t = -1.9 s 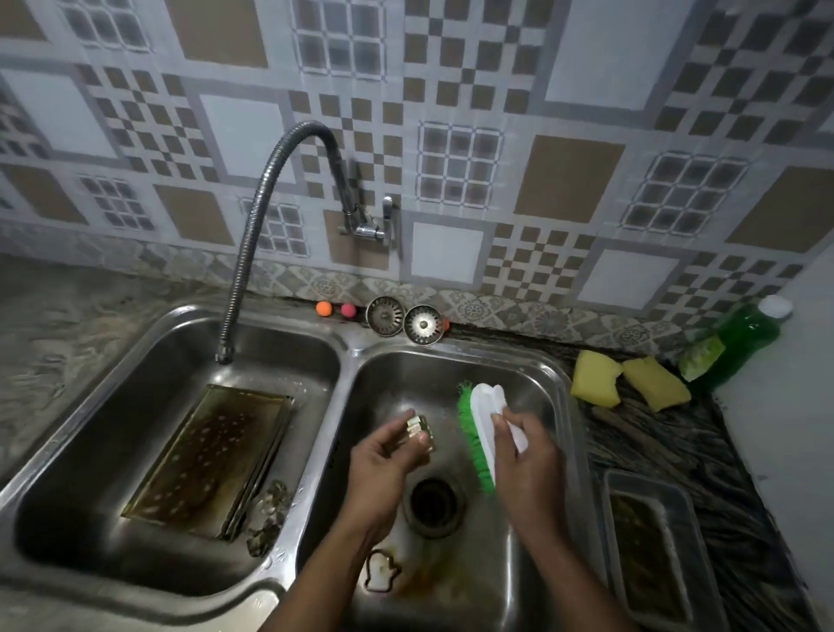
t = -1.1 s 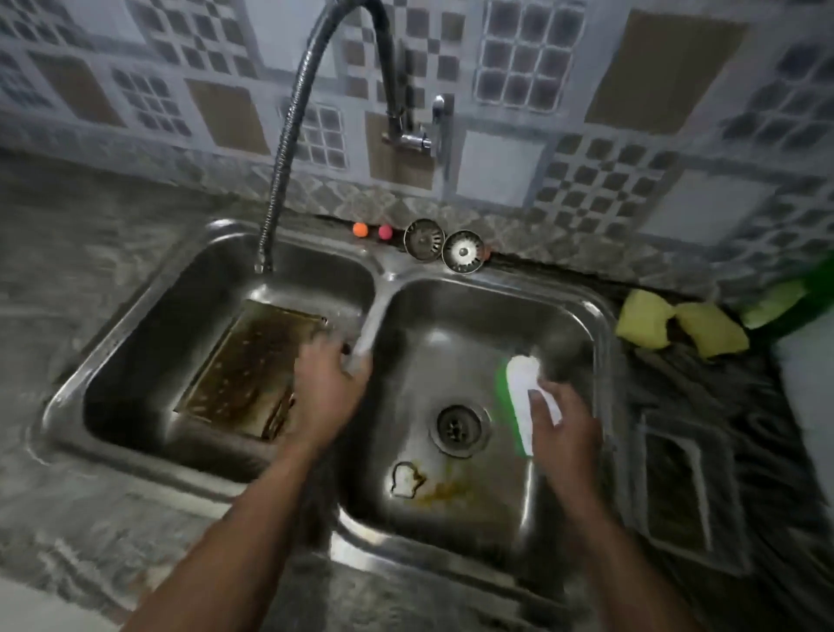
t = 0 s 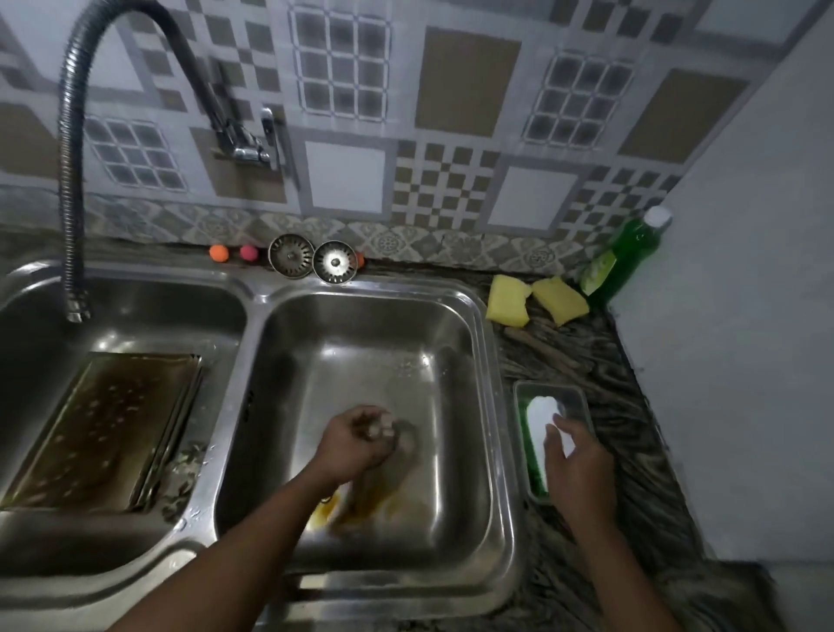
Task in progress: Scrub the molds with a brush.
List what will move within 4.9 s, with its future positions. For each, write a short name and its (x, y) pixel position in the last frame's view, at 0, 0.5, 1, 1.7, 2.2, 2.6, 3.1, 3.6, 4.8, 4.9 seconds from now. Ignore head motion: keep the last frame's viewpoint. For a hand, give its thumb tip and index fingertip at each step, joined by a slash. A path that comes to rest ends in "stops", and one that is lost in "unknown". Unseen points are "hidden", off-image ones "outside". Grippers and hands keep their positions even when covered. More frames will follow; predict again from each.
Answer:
white scrub brush with green bristles: (543, 437) (432, 389) (441, 401) (437, 396) (432, 398) (432, 388) (435, 392) stops
small metal cookie mold: (380, 427) (399, 405) (412, 395) (396, 395) (412, 390) (413, 395) (395, 396) (388, 396) (379, 387) (387, 395)
left hand: (390, 449)/(389, 421) (425, 435)/(430, 410) (415, 386)/(430, 391) (417, 412)/(402, 360) (427, 395)/(424, 377) (425, 397)/(425, 380) (412, 414)/(412, 387) (414, 418)/(409, 379) (394, 400)/(377, 376) (397, 404)/(388, 378)
right hand: (548, 427)/(549, 420) (439, 378)/(441, 369) (448, 382)/(447, 377) (447, 368)/(446, 368) (446, 370)/(444, 374) (441, 378)/(442, 371) (446, 376)/(445, 368) (444, 367)/(442, 370) stops

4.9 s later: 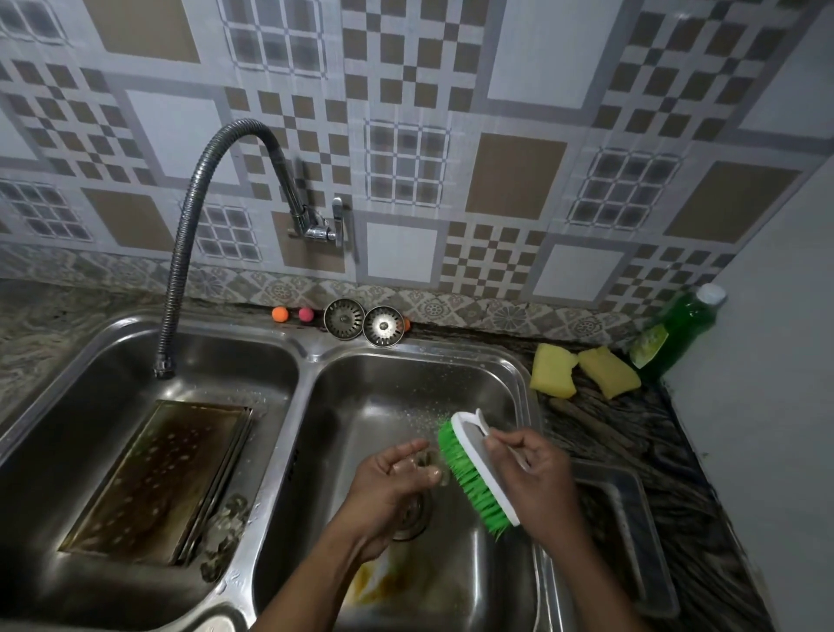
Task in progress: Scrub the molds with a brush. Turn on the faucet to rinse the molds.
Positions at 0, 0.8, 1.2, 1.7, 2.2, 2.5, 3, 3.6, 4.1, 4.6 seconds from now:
white scrub brush with green bristles: (478, 472) (464, 466) (453, 503) (364, 540) (299, 561) (309, 562) (352, 622) outside outside outside
small metal cookie mold: (433, 469) (449, 476) (374, 483) (203, 510) hidden hidden hidden hidden hidden hidden
left hand: (441, 478)/(432, 448) (477, 493)/(452, 458) (386, 502)/(375, 479) (225, 519)/(217, 496) (225, 538)/(228, 533) (211, 554)/(203, 562) (217, 524)/(222, 499) (417, 602)/(417, 562) (466, 606)/(456, 559) (238, 558)/(235, 528)
right hand: (488, 442)/(489, 442) (479, 438)/(478, 447) (468, 477)/(467, 472) (399, 524)/(409, 496) (352, 537)/(365, 512) (360, 540)/(373, 518) (398, 589)/(428, 560) outside outside (363, 517)/(381, 505)

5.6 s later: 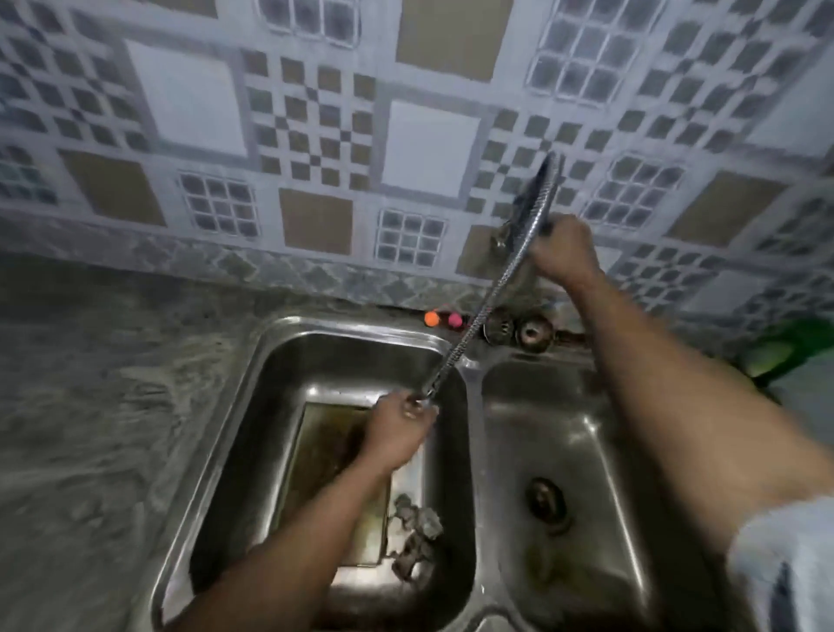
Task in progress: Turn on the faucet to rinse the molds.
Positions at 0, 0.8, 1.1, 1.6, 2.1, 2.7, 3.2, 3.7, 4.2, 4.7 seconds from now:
chrome faucet handle: (543, 231) (544, 261) stops
bunch of small metal molds: hidden hidden (416, 514) (399, 422) (412, 422) (404, 404) (408, 406) (408, 412) (410, 402) (403, 400)
left hand: (431, 410)/(427, 409) (412, 404)/(415, 424) (403, 417)/(411, 441) (389, 400)/(407, 415) (407, 400)/(424, 389) (401, 384)/(411, 389) (405, 401)/(407, 394) (409, 416)/(412, 419) (396, 401)/(406, 390) (396, 388)/(412, 397)
right hand: (523, 231)/(529, 246) (498, 347)/(502, 334) (414, 508)/(418, 504) (388, 410)/(376, 422) (417, 395)/(405, 399) (411, 389)/(399, 400) (414, 411)/(421, 395) (420, 403)/(421, 395) (418, 401)/(416, 414) (411, 396)/(402, 396)

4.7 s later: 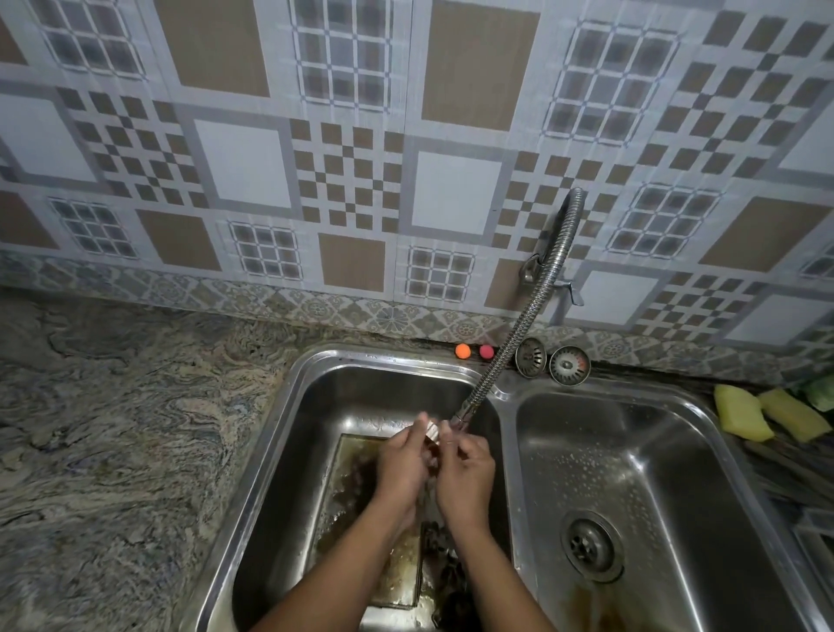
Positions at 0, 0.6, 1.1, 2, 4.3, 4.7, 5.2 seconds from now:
bunch of small metal molds: (434, 433) (439, 457) (432, 454) (466, 442) outside outside hidden
bunch of small metal molds: hidden hidden hidden hidden (448, 542) (448, 542) (434, 530)
left hand: (426, 420)/(443, 430) (437, 445)/(446, 438) (430, 435)/(438, 461) (457, 437)/(458, 443) (588, 604)/(576, 581) (477, 470)/(479, 472) (405, 502)/(402, 499)
right hand: (441, 429)/(432, 428) (440, 439)/(431, 444) (431, 426)/(428, 447) (488, 433)/(471, 430) outside (528, 482)/(520, 499) (436, 541)/(434, 528)

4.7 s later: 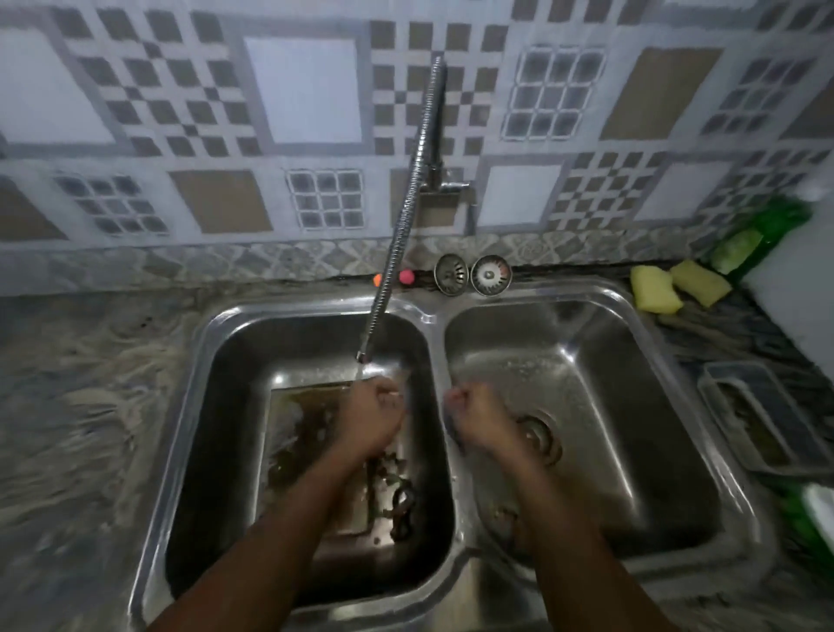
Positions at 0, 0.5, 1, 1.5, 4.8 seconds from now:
bunch of small metal molds: (392, 469) (378, 460) (348, 410) (350, 391) (565, 513)
left hand: (400, 398)/(402, 399) (337, 443)/(335, 441) (342, 388)/(356, 379) (337, 378)/(351, 371) (544, 503)/(545, 515)
right hand: (452, 398)/(445, 415) (380, 470)/(378, 459) (346, 382)/(328, 393) (352, 372)/(351, 370) unknown

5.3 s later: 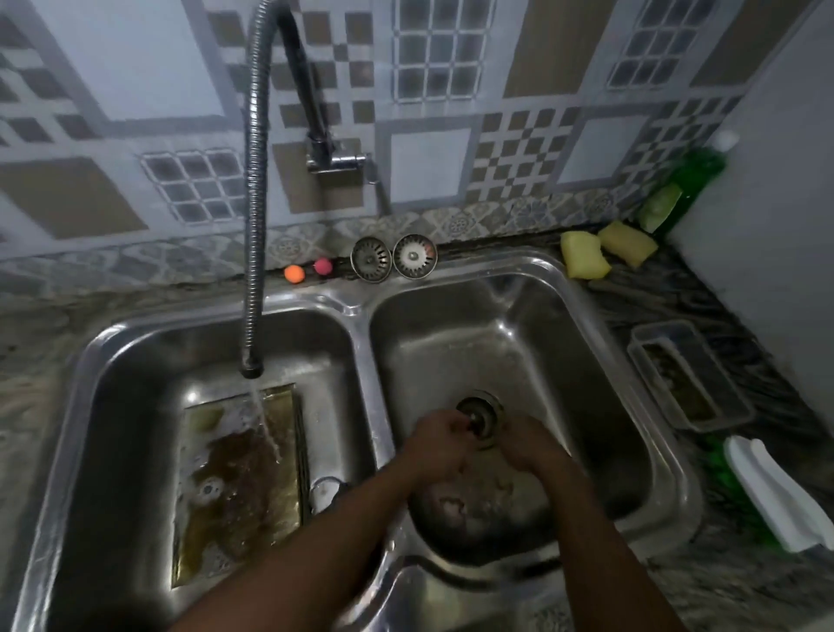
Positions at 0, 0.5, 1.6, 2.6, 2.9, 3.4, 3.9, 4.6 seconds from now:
bunch of small metal molds: (328, 494) (329, 512) (245, 401) (251, 399) (278, 392) (268, 383) (282, 403) (282, 398)
left hand: (469, 437)/(473, 436) (266, 473)/(281, 472) (206, 389)/(239, 375) (228, 366)/(243, 374) (258, 374)/(266, 371) (234, 388)/(247, 375) (276, 411)/(281, 416) (266, 392)/(259, 379)
right hand: (500, 429)/(499, 432) (313, 517)/(327, 488) (233, 380)/(208, 421) (238, 384)/(219, 382) (266, 376)/(240, 396) (232, 411)/(263, 362) (276, 369)/(254, 386) (273, 389)/(250, 390)

